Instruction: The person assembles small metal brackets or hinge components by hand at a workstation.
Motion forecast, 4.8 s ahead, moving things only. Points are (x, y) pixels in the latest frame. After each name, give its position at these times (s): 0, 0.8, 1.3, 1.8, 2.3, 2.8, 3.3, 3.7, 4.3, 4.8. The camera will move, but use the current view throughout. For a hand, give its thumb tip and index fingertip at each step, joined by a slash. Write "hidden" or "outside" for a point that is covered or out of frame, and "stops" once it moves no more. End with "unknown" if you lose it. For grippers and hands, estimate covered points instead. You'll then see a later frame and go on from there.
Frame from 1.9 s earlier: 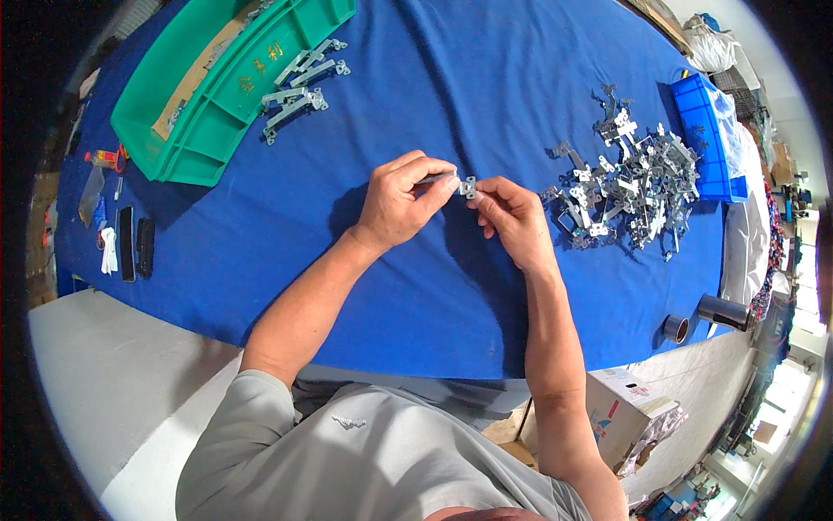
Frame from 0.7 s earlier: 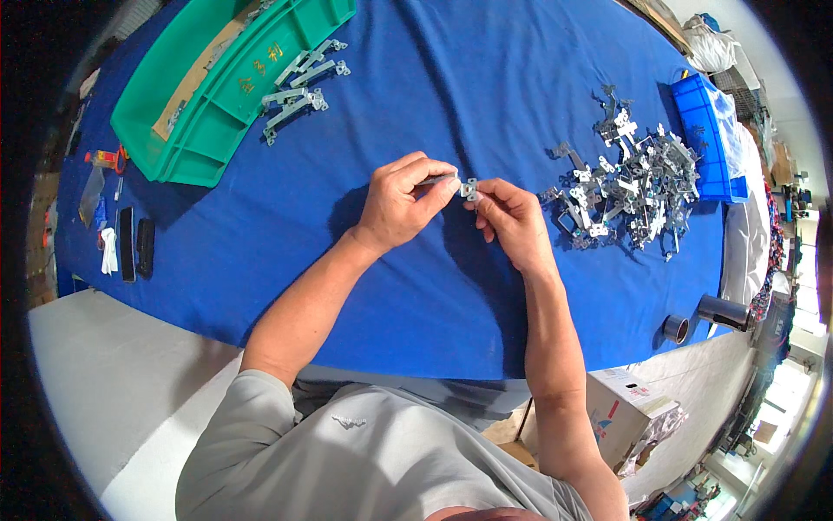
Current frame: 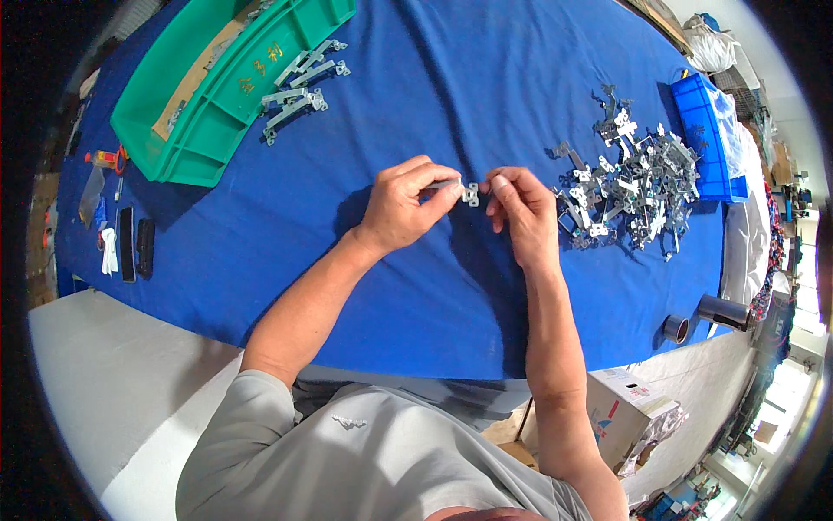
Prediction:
silver metal bracket: (450, 186) (450, 185) (452, 196) (450, 186) (452, 195) (445, 171) (447, 179) (444, 173) (446, 177) (443, 171)
left hand: (457, 187)/(457, 180) (454, 183)/(455, 176) (460, 193)/(459, 186) (454, 184)/(455, 176) (462, 198)/(464, 186) (452, 176)/(450, 161) stops
right hand: (493, 180)/(482, 178) (475, 193)/(467, 191) (491, 180)/(479, 178) (474, 195)/(466, 194) (487, 181)/(476, 184) (475, 195)/(469, 192) (475, 188)/(471, 183) (493, 179)/(487, 180) (473, 190)/(473, 190) (483, 184)/(478, 189)

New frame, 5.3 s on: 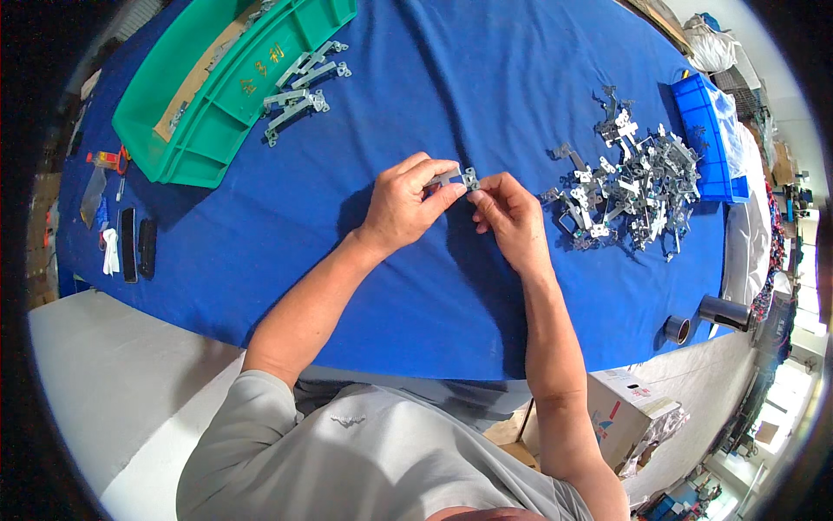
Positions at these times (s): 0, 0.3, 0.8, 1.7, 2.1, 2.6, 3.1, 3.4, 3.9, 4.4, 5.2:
right hand: (474, 192)/(471, 190) (477, 190)/(477, 186) (476, 193)/(471, 193) (477, 191)/(470, 191) (475, 192)/(470, 192) (498, 178)/(493, 179) (476, 191)/(470, 190) (486, 186)/(482, 183) (476, 192)/(469, 192) (477, 191)/(475, 195) (508, 170)/(502, 175)

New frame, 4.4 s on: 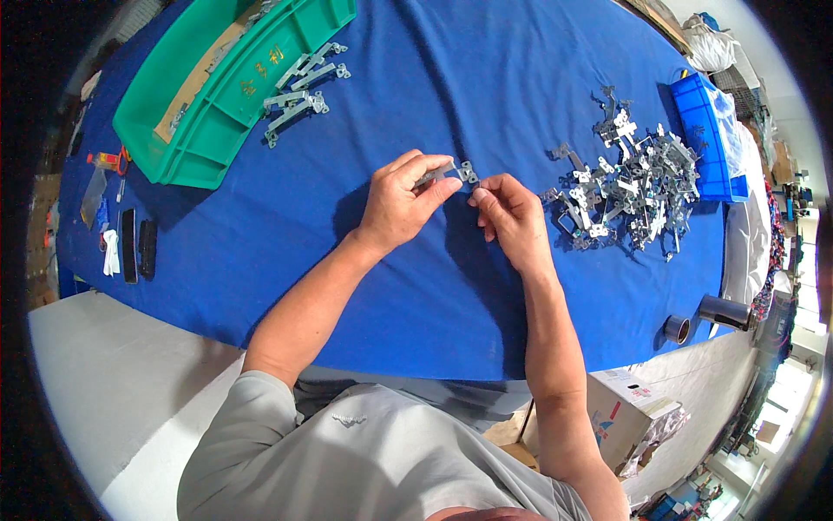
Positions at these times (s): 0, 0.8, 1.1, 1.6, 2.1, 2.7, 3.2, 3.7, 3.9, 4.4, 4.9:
silver metal bracket: (444, 171) (457, 189) (377, 129) hidden hidden hidden hidden hidden hidden hidden hidden
bunch of silver metal brackets: (302, 92) (302, 92) (302, 92) (320, 70) (335, 85) (218, 2) hidden hidden hidden hidden hidden
silver metal bracket: hidden hidden hidden hidden hidden hidden hidden hidden (571, 193) (583, 170) (420, 143)
left hand: (455, 180)/(450, 158) (462, 194)/(457, 176) (386, 141)/(379, 123) (342, 89)/(322, 54) (352, 103)/(345, 73) (234, 11)/outside (204, 32)/(185, 41) (541, 219)/(546, 211) (554, 211)/(564, 210) (592, 166)/(590, 160) (436, 125)/(446, 119)
right hand: (476, 191)/(474, 195) (507, 170)/(501, 175) (493, 170)/(493, 173) (485, 166)/(486, 166) (493, 165)/(492, 172) (491, 172)/(492, 176) (467, 173)/(470, 173) (447, 185)/(452, 173) (434, 175)/(433, 174) (442, 181)/(440, 172) (467, 169)/(463, 164)

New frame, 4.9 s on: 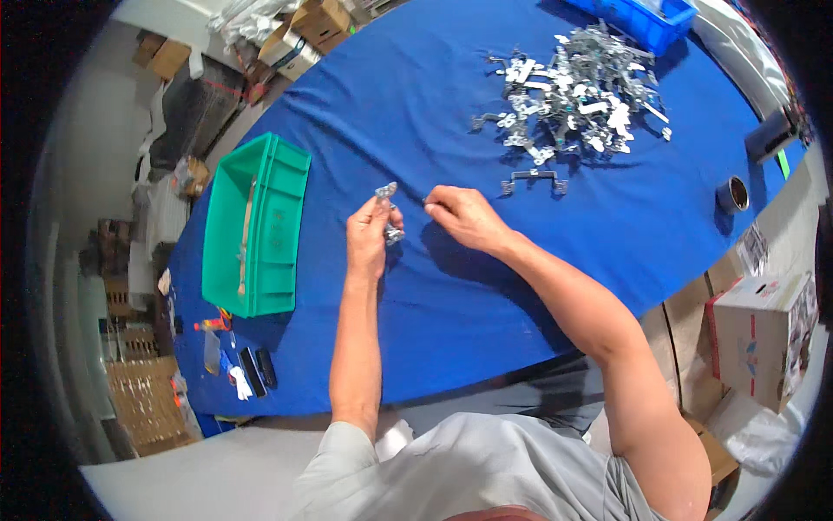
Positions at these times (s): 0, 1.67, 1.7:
silver metal bracket: (388, 214) (432, 224) (434, 224)
left hand: (386, 197)/(396, 186) (434, 221)/(429, 218) (435, 222)/(430, 218)
right hand: (430, 208)/(431, 205) (446, 207)/(440, 210) (448, 202)/(443, 206)

